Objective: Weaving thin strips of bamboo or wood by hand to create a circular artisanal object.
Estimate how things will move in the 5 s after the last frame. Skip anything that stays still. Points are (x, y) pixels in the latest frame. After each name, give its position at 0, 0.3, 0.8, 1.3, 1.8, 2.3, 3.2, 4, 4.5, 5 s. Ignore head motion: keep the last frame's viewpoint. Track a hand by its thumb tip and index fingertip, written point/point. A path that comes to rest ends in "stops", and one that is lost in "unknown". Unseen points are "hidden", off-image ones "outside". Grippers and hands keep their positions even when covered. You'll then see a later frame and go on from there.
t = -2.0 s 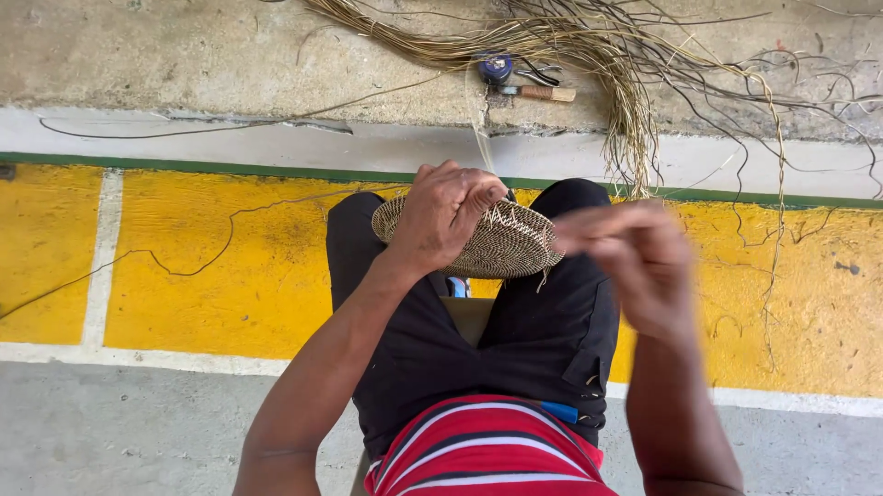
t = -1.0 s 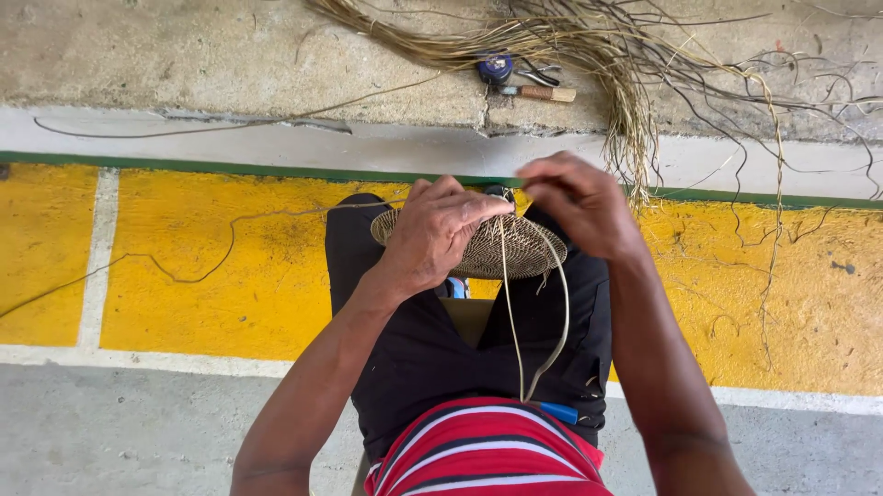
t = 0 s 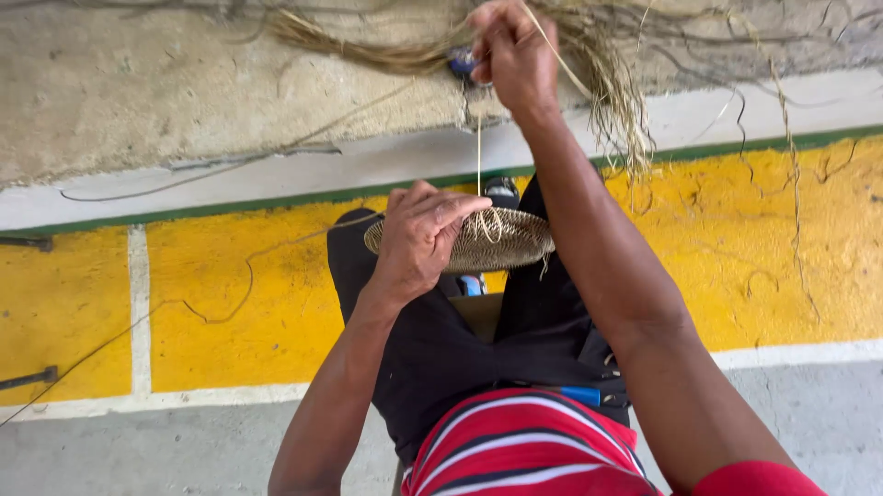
thin pale weaving strip: (479, 138) (475, 146) (526, 90) (530, 172) (534, 252) (523, 191) (455, 141) (499, 121) (572, 263) (651, 297)
left hand: (467, 214)/(488, 199) (466, 212)/(487, 194) (468, 209)/(487, 196) (461, 198)/(467, 186) (468, 203)/(479, 180) (460, 187)/(469, 181) (462, 212)/(459, 200) (456, 215)/(473, 183) stops
right hand: (484, 20)/(471, 31) (504, 162)/(505, 121) (456, 67)/(448, 88) unknown

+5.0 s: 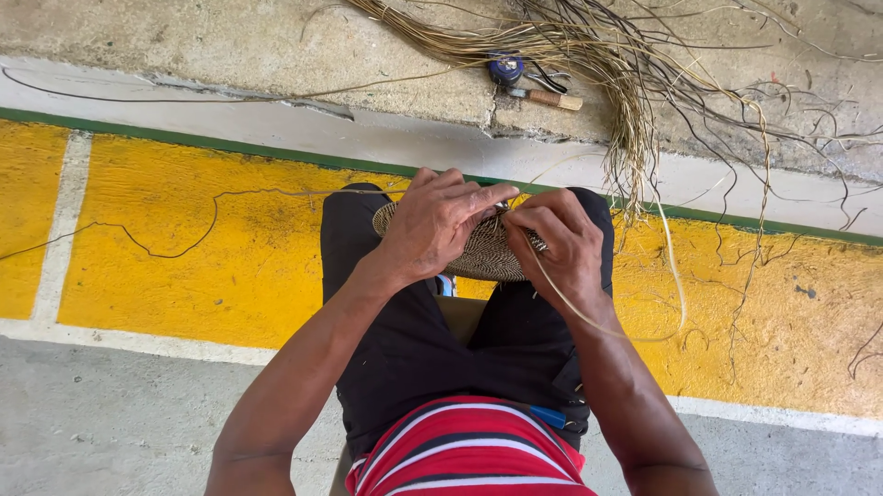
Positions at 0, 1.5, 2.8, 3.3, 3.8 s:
round woven basket piece: (469, 240) (463, 274) (474, 246) (470, 249) (480, 242)
thin pale weaving strip: (662, 335) (561, 382) (585, 200) (578, 257) (580, 304)
left hand: (483, 218)/(514, 187) (452, 310)/(428, 291) (494, 230)/(495, 216) (498, 229)/(501, 224) (497, 231)/(528, 216)
right hand: (506, 230)/(510, 219) (522, 313)/(524, 298) (526, 244)/(528, 223) (529, 188)/(530, 187) (548, 205)/(540, 183)

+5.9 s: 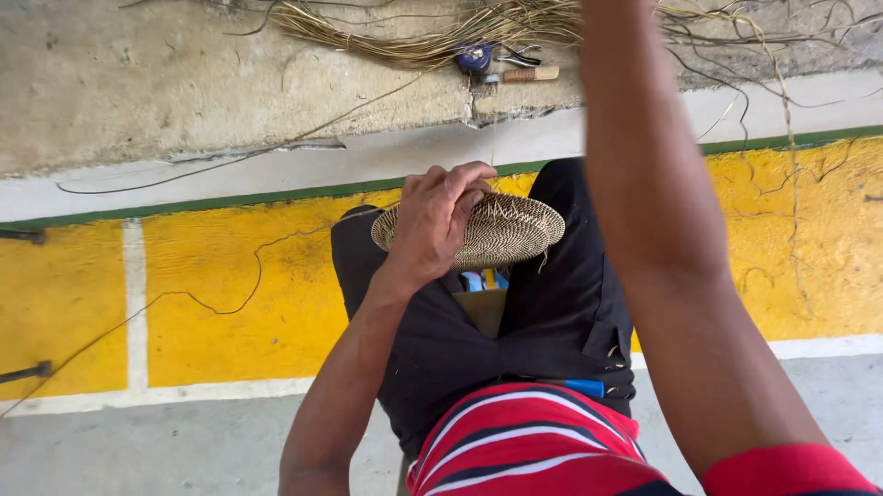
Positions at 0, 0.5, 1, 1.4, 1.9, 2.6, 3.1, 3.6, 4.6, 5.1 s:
round woven basket piece: (469, 230) (457, 224) (449, 226) (445, 223) (441, 225) (438, 231) (438, 231) (444, 242) (450, 242) (450, 238)
thin pale weaving strip: hidden (503, 128) (471, 123) (459, 117) (458, 127) (448, 124) (451, 117) (549, 280) (548, 330) (517, 278)
left hand: (480, 194)/(490, 171) (482, 188)/(485, 158) (477, 179)/(477, 169) (475, 171)/(470, 169) (472, 177)/(480, 174) (452, 187)/(448, 185) (452, 191)/(449, 188) (455, 221)/(449, 219) (454, 233)/(482, 218) (455, 220)/(481, 199)

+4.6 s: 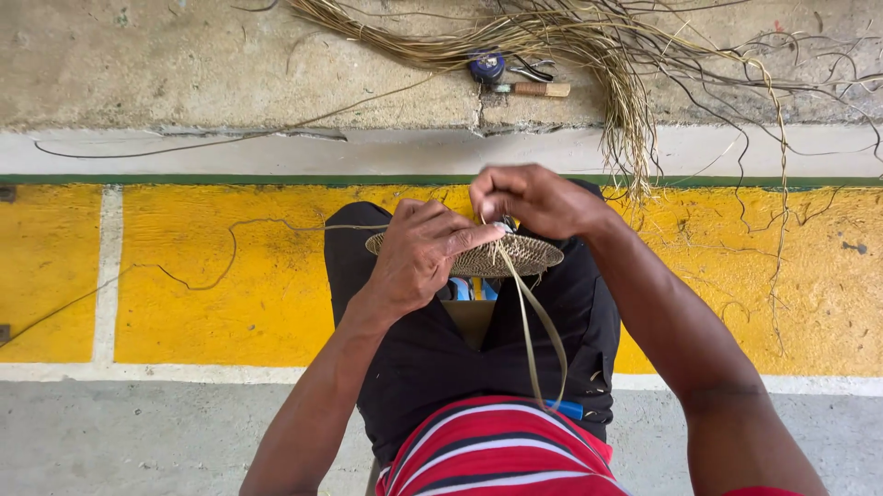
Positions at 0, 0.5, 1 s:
thin pale weaving strip: (555, 351) (528, 295) (506, 202)
left hand: (470, 245)/(501, 232) (471, 230)/(501, 212) (479, 226)/(506, 212)
right hand: (482, 199)/(479, 204) (501, 186)/(494, 188) (515, 161)/(499, 139)

